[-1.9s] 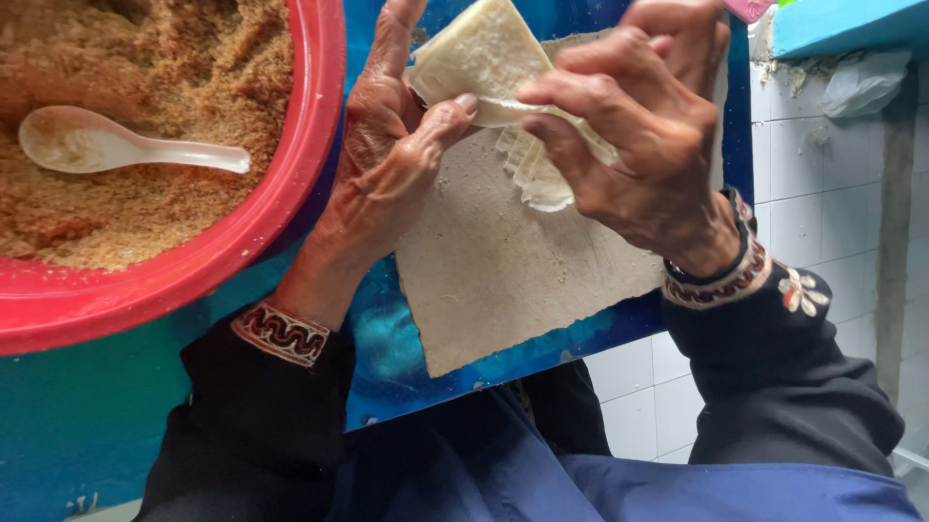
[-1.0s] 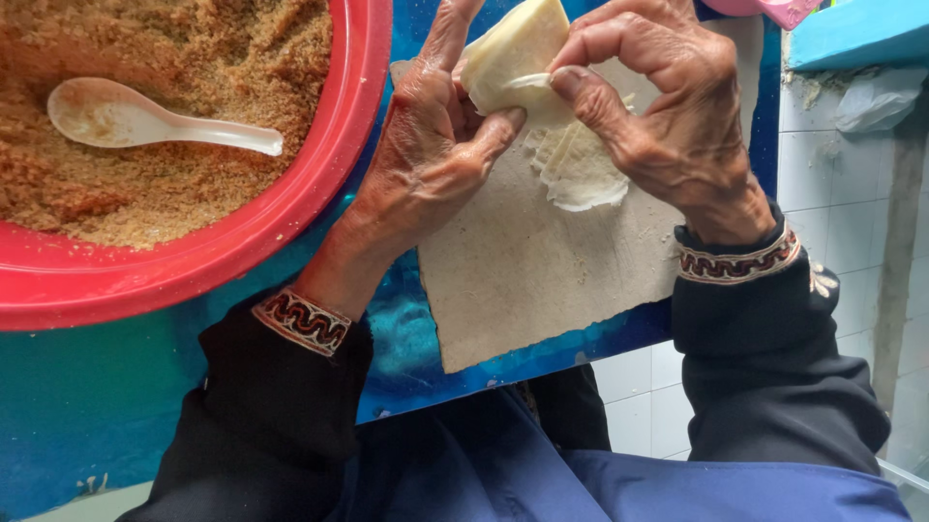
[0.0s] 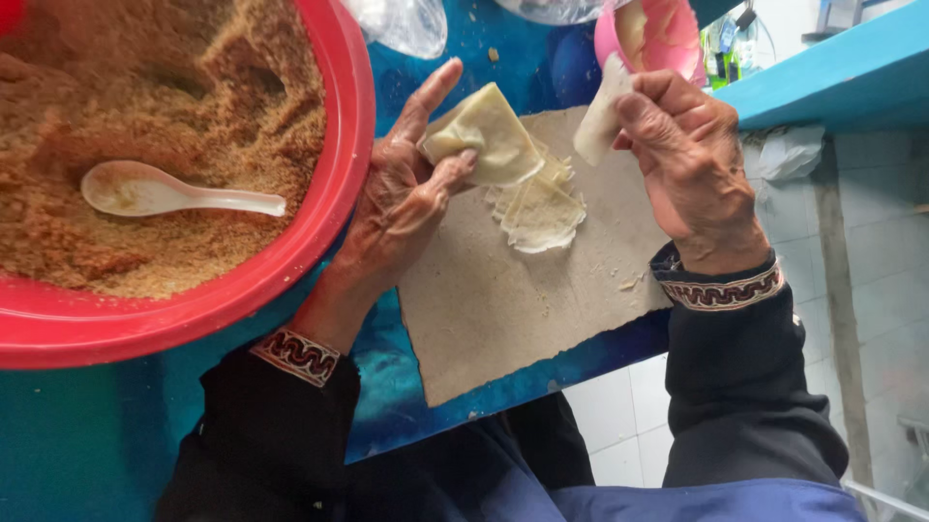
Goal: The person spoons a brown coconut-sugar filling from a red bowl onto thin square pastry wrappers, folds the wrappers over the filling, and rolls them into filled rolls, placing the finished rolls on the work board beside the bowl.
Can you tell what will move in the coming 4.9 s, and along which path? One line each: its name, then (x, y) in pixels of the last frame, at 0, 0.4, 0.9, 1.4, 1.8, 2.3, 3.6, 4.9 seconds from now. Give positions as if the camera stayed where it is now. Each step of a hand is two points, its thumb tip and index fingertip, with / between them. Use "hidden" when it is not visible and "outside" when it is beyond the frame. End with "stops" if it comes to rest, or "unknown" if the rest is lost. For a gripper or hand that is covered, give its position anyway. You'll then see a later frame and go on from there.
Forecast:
thick stack of pastry wrappers: (483, 138) (476, 129) (475, 133) (479, 136) (470, 126) (475, 117) (483, 134) (476, 141)
thin pastry wrapper: (601, 113) (542, 214) (540, 225) (548, 227) stops
thin pastry wrapper: hidden hidden hidden hidden (475, 150) (482, 145) (607, 130) (616, 218)
left hand: (471, 156)/(454, 63) (468, 147)/(443, 57) (463, 151)/(444, 62) (468, 181)/(450, 60) (491, 177)/(449, 54) (481, 154)/(453, 64) (473, 138)/(460, 72) (468, 144)/(458, 79)
right hand: (631, 101)/(615, 88) (563, 209)/(564, 200) (553, 249)/(551, 240) (559, 208)/(558, 187) (497, 168)/(498, 150) (497, 177)/(510, 145) (645, 141)/(642, 122) (642, 231)/(648, 192)

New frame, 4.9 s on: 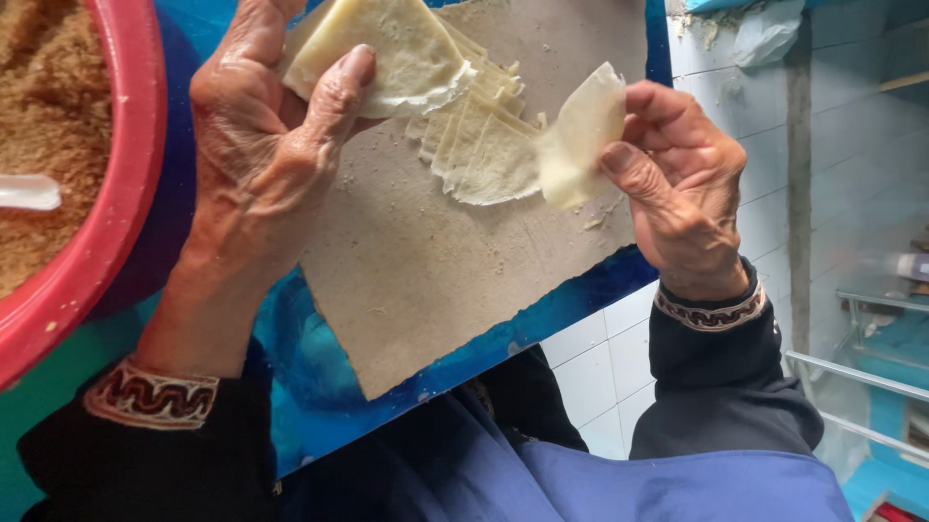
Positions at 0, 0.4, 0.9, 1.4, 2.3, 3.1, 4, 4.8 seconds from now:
thick stack of pastry wrappers: (385, 51) (381, 57) (392, 57) (391, 54) (378, 35) (374, 32) (386, 33) (383, 47)
fanned pile of pastry wrappers: (482, 142) (482, 142) (482, 142) (482, 142) (482, 142) (475, 126) (639, 50) (416, 74)
thin pastry wrapper: (581, 138) (598, 166) (608, 189) (584, 157) (519, 237) (429, 246) stops
left hand: (373, 58)/outside (370, 59)/outside (378, 55)/outside (370, 50)/outside (352, 32)/outside (352, 27)/outside (364, 35)/outside (365, 33)/(378, 22)
right hand: (612, 156)/(618, 104) (644, 168)/(642, 135) (628, 183)/(652, 167) (619, 148)/(605, 139) (536, 243)/(533, 224) (489, 148)/(489, 60) (660, 29)/(661, 1) (475, 134)/(477, 79)

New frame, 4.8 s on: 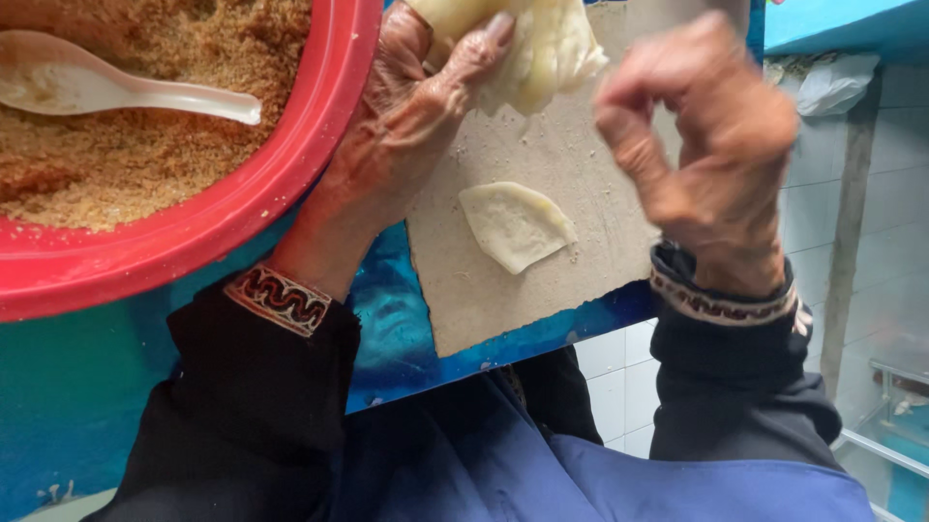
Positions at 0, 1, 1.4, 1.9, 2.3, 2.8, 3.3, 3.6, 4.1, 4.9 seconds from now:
thick stack of pastry wrappers: (508, 36) (463, 9) (472, 14) (477, 19) (481, 26) (480, 7) (513, 65) (513, 68) (530, 85) (515, 63)
thin pastry wrapper: (515, 225) (579, 34) (586, 53) (641, 1) (553, 78) (577, 106) stops
thin pastry wrapper: hidden hidden hidden hidden hidden hidden (508, 28) (517, 28) (535, 28) (680, 45)
left hand: (501, 19)/(504, 14) outside (442, 0)/outside (444, 5)/outside (447, 11)/outside (519, 86)/outside (540, 127)/(539, 63) (536, 100)/(548, 18) (542, 98)/(555, 47) (499, 34)/outside
right hand: (575, 127)/(591, 76) (599, 46)/(603, 34) (611, 62)/(607, 49) (689, 16)/(679, 27) (576, 105)/(568, 87) (593, 65)/(596, 30) (565, 43)/(545, 13) (569, 57)/(566, 25) (573, 35)/(572, 4) (725, 52)/(689, 57)

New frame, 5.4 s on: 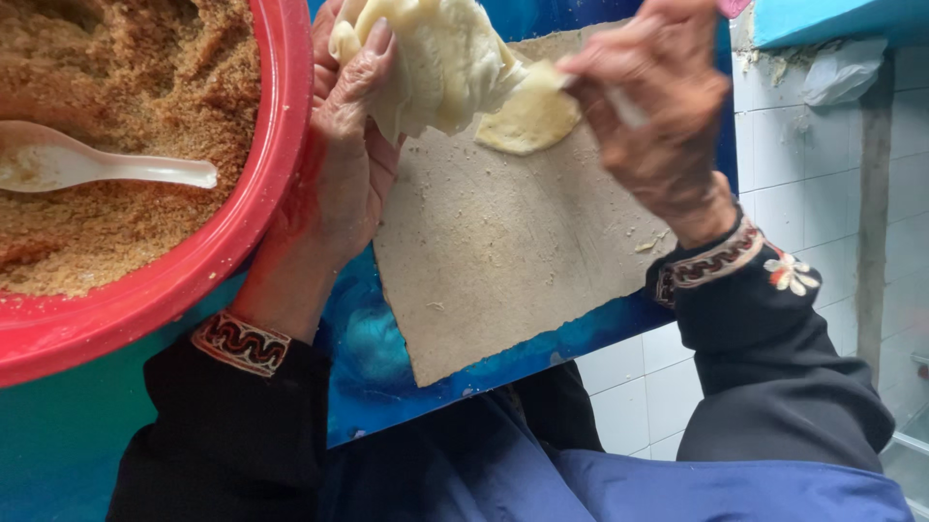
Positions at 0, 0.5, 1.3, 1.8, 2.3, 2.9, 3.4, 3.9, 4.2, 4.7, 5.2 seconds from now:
thick stack of pastry wrappers: (433, 61) (444, 70) (454, 71) (461, 75) (460, 78) (463, 77) (467, 67) (470, 95) (471, 84) (497, 119) (488, 109)
thin pastry wrapper: (543, 93) (523, 132) (530, 140) stops
thin pastry wrapper: hidden hidden hidden hidden hidden hidden hidden (462, 62) (455, 72) (487, 12) (616, 96)
left hand: (378, 33)/outside (394, 37)/(417, 14) (409, 43)/(433, 21) (419, 44)/(443, 24) (419, 47)/(440, 13) (425, 43)/(438, 16) (453, 67)/outside (482, 169)/(492, 15) (477, 133)/(489, 7) (485, 103)/(511, 20) (469, 89)/(497, 29)
right hand: (565, 86)/(578, 68) (537, 147)/(538, 131) (554, 98)/(549, 74) (554, 85)/(552, 73) (578, 90)/(568, 83) (566, 87)/(562, 85) (590, 62)/(571, 42) (492, 100)/(465, 71) (506, 109)/(485, 90) (535, 26)/outside (669, 56)/(649, 58)

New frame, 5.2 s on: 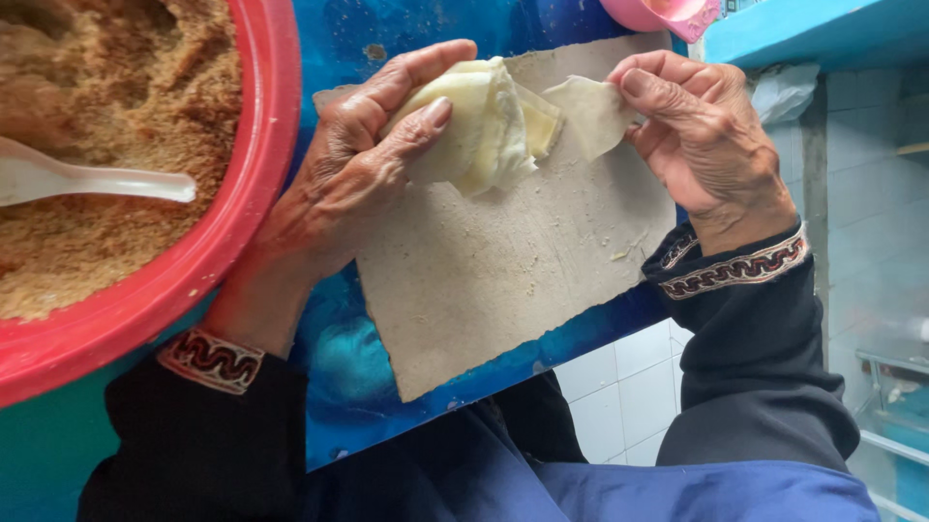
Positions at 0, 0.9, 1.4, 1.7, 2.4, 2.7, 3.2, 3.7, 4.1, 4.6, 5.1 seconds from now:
thick stack of pastry wrappers: (467, 123) (451, 105) (436, 95) (438, 96) (453, 99) (447, 118) (434, 121) (469, 121) (454, 109) (444, 100) (436, 98)
thin pastry wrapper: (589, 113) (612, 124) (503, 145) (515, 151) (524, 171) stops
thin pastry wrapper: hidden hidden hidden hidden hidden hidden (446, 139) (543, 46) (589, 104) (577, 84) (534, 171)
left hand: (449, 105)/(475, 47) (413, 89)/(438, 35) (390, 67)/(408, 11) (391, 68)/(408, 7) (444, 151)/(446, 7) (405, 68)/(453, 4) (350, 42)/(452, 2) (480, 131)/(459, 11) (459, 108)/(443, 4) (447, 107)/(433, 7) (432, 98)/(416, 16)
right hand: (635, 77)/(617, 78) (648, 113)/(628, 103) (532, 151)/(524, 143) (549, 162)/(551, 158) (537, 140)/(538, 106) (482, 138)/(450, 89) (462, 151)/(457, 135) (595, 41)/(596, 10) (627, 121)/(618, 89) (594, 108)/(611, 96) (570, 161)/(556, 172)

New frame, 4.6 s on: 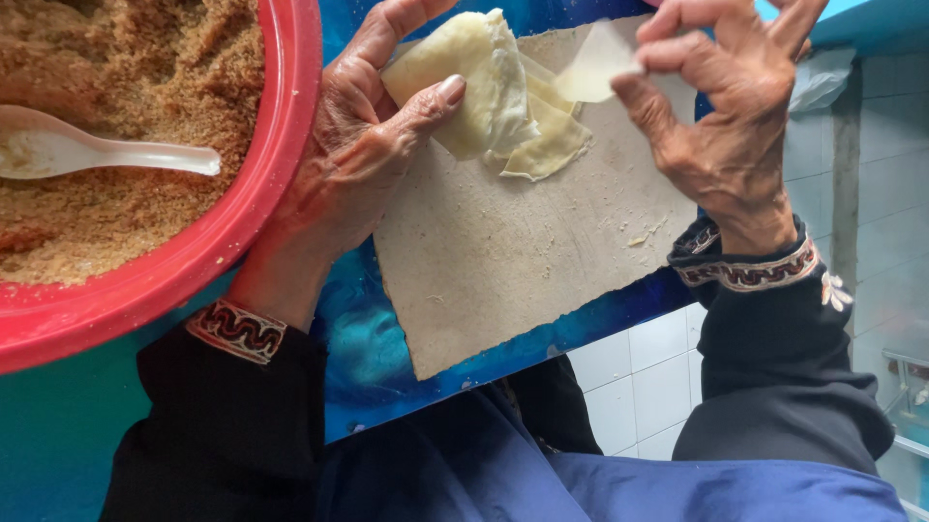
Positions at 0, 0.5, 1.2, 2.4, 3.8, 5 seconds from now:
thin pastry wrapper: (598, 64) (551, 155) (628, 157) (552, 137) (544, 181) hidden
thin pastry wrapper: hidden hidden hidden hidden (490, 125) (557, 155)
left hand: (465, 87)/outside (450, 77)/outside (452, 75)/outside (453, 74)/(444, 5) (483, 168)/outside (451, 101)/outside
right hand: (615, 89)/(632, 77) (588, 145)/(574, 156) (652, 148)/(654, 125) (547, 168)/(558, 148) (518, 140)/(493, 124) (593, 144)/(592, 131)

